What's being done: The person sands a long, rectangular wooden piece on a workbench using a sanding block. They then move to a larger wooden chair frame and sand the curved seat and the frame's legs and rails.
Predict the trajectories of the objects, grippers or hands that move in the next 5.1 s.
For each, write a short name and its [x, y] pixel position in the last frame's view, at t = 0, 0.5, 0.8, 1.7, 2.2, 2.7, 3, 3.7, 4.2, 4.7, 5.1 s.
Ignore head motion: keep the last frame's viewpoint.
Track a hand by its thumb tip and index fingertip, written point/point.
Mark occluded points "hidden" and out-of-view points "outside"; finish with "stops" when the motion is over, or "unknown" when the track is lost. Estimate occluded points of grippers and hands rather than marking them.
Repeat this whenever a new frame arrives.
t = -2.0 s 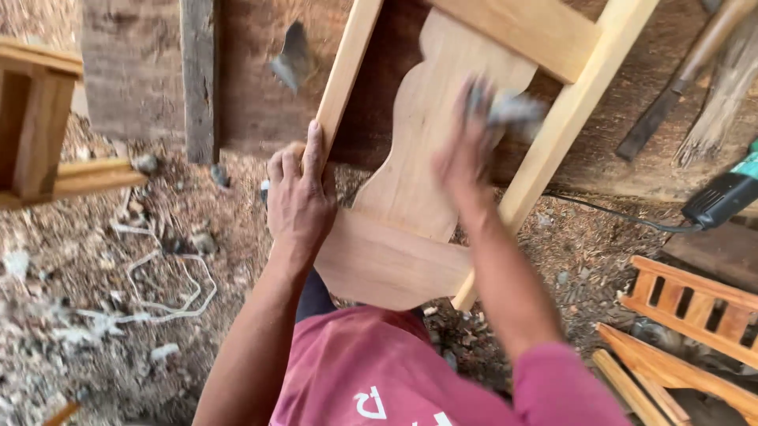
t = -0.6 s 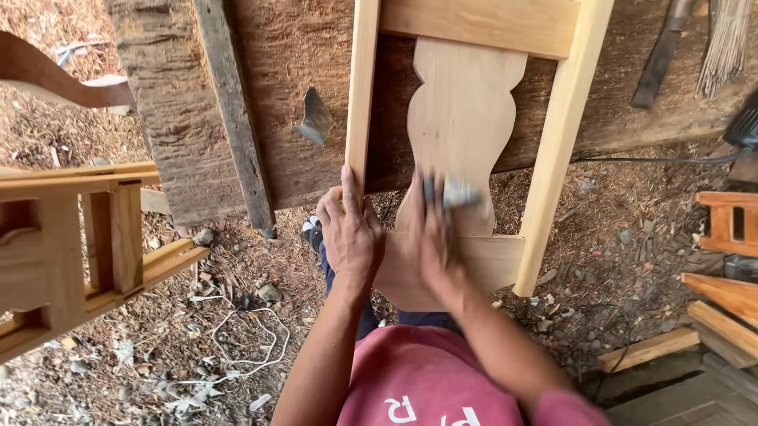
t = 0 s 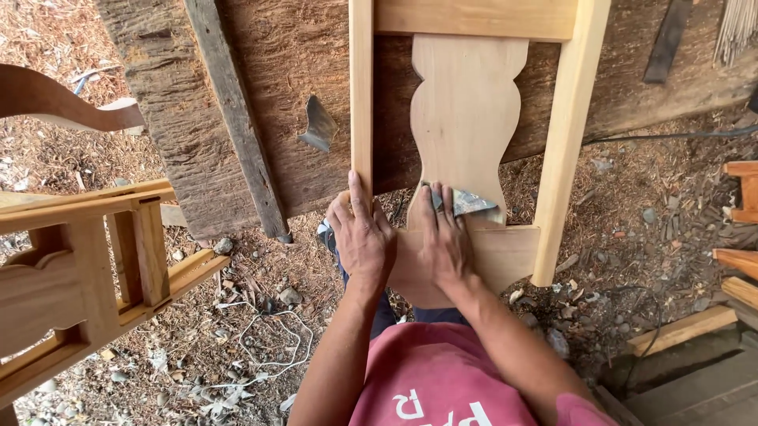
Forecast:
folded blue-gray sandpaper: [467, 202] [472, 170] [467, 154] [479, 69] [473, 97] [470, 64] [478, 129] [491, 60] [496, 71] [512, 53] [517, 53]
right hand: [427, 233]/[425, 190] [435, 203]/[425, 151] [424, 199]/[418, 140] [443, 121]/[431, 48] [435, 143]/[418, 76] [427, 108]/[417, 41] [438, 173]/[432, 113] [450, 114]/[443, 47] [462, 130]/[459, 70] [470, 119]/[465, 54] [472, 122]/[468, 54]

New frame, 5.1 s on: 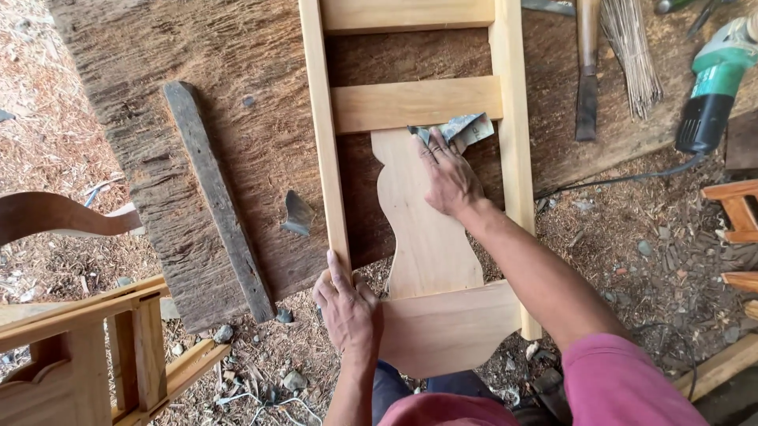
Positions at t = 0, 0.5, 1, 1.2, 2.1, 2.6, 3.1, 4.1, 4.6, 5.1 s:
folded blue-gray sandpaper: [459, 130] [462, 133] [454, 155] [453, 131] [489, 229] [496, 217] [496, 131] [495, 194] [493, 267] [487, 213]
right hand: [435, 189]/[418, 136] [433, 187]/[417, 130] [416, 199]/[410, 155] [417, 179]/[407, 136] [460, 275]/[446, 220] [465, 266]/[457, 207] [465, 188]/[454, 133] [460, 254]/[451, 196] [478, 317]/[458, 262] [476, 268]/[450, 204]

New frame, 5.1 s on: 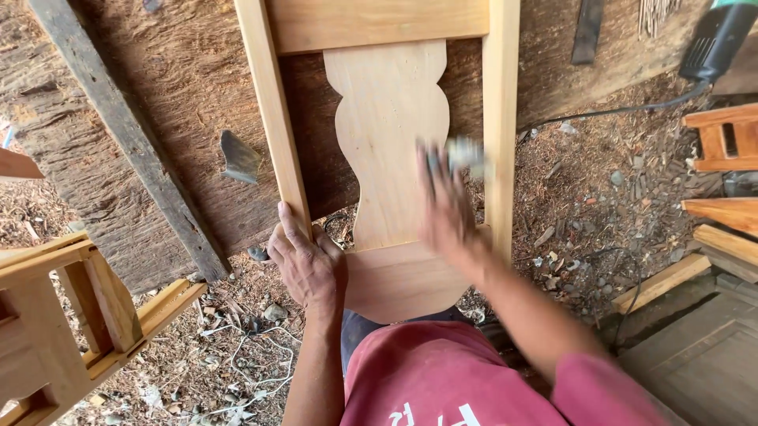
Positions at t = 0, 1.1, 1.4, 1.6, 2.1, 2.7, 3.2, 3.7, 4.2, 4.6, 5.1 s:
light wooden chair back frame with curved splat: [391, 97] [396, 101] [395, 114] [382, 122] [385, 152] [403, 155] [404, 164] [406, 158] [407, 156] [401, 153] [396, 146]
folded blue-gray sandpaper: [462, 156] [461, 100] [435, 34] [442, 122] [433, 209] [393, 219] [379, 218] [373, 216] [370, 212] [452, 210] [411, 101]
left hand: [314, 229]/[280, 204] [318, 229]/[293, 211] [308, 231]/[283, 216] [306, 234]/[280, 222] [361, 299]/[345, 320] [363, 291]/[353, 313] [362, 294]/[354, 314] [364, 294]/[353, 315] [365, 291]/[352, 321] [363, 294]/[353, 313] [363, 296]/[352, 312]
right hand: [447, 217]/[419, 147] [461, 165]/[417, 115] [438, 101]/[387, 68] [439, 166]/[402, 145] [472, 236]/[414, 244] [429, 249]/[376, 255] [408, 235]/[361, 253] [403, 234]/[353, 254] [400, 230]/[353, 250] [487, 236]/[428, 242] [421, 135]/[371, 140]

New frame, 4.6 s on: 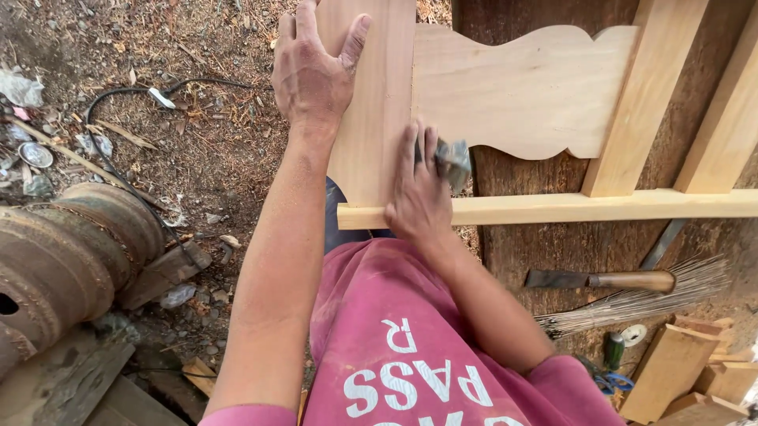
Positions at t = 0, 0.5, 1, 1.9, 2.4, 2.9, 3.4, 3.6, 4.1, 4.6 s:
light wooden chair back frame with curved splat: [572, 92] [573, 89] [581, 88] [587, 47] [595, 57] [581, 79] [588, 77] [587, 79] [582, 91] [582, 92]
folded blue-gray sandpaper: [450, 160] [591, 115] [586, 88] [451, 84] [464, 67] [536, 68] [570, 76] [587, 88] [486, 162] [437, 161]
left hand: [365, 19]/[310, 1] [364, 18]/[308, 1] [365, 17]/[311, 3] [345, 11]/outside [351, 14]/outside [344, 20]/outside [348, 30]/outside [350, 26]/outside [345, 35]/outside [349, 25]/outside
right hand: [401, 203]/[414, 129] [526, 130]/[568, 63] [517, 108]/[561, 33] [393, 136]/[412, 43] [398, 95]/[434, 12] [479, 62]/[504, 10] [512, 56]/[542, 1] [547, 63]/[582, 55] [412, 174]/[476, 119] [394, 190]/[408, 132]

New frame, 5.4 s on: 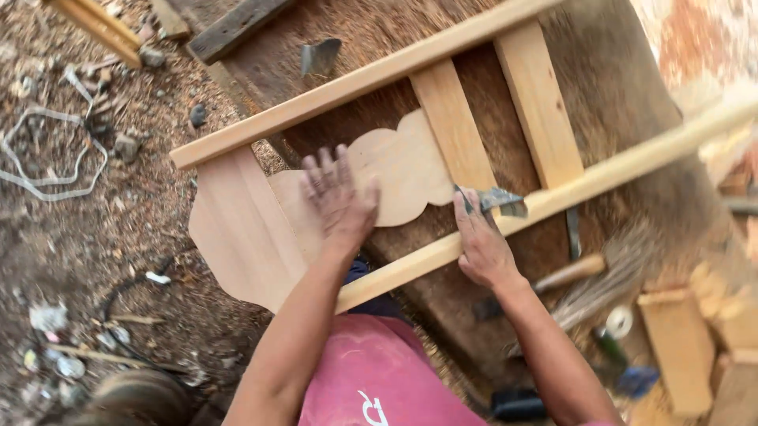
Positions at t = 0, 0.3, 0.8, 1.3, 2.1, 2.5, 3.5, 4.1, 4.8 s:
folded blue-gray sandpaper: [499, 201] [473, 133] [488, 160] [499, 167] [479, 97] [502, 133] [499, 92] [505, 107] [490, 101]
left hand: [376, 186]/[340, 147] [402, 154]/[363, 123] [397, 151]/[362, 118] stops
right hand: [469, 252]/[456, 196] [460, 179]/[437, 129] [471, 201]/[452, 149] [469, 211]/[458, 157] [455, 147]/[429, 93] [473, 178]/[452, 124] [485, 136]/[463, 76] [491, 155]/[476, 106] [458, 144]/[444, 86]

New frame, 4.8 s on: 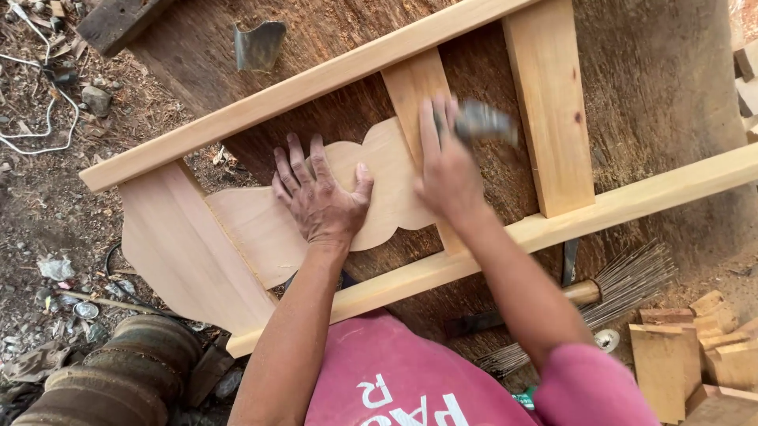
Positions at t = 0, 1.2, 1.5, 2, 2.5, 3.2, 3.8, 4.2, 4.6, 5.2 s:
light wooden chair back frame with curved splat: [373, 187] [378, 177] [372, 187] [381, 183] [382, 169] [395, 181] [398, 185] [396, 185] [394, 189] [393, 191]
folded blue-gray sandpaper: [482, 122] [477, 171] [450, 170] [445, 106] [437, 94] [478, 86] [441, 112] [447, 109] [451, 111] [473, 139]
left hand: [360, 170]/[316, 135] [358, 184]/[324, 137] [348, 200]/[329, 149] [355, 85]/[378, 32] [351, 84]/[383, 31] [361, 69]/[391, 30] [360, 68]/[383, 32] [357, 66]/[382, 33] [356, 65]/[389, 34] [357, 66]/[390, 31]
right hand: [438, 170]/[421, 100] [412, 191]/[441, 140] [367, 193]/[437, 136] [368, 49]/[448, 51] [352, 47]/[438, 53] [384, 49]/[471, 40] [367, 70]/[434, 64] [368, 69]/[443, 62] [379, 47]/[452, 51] [411, 108]/[471, 83]

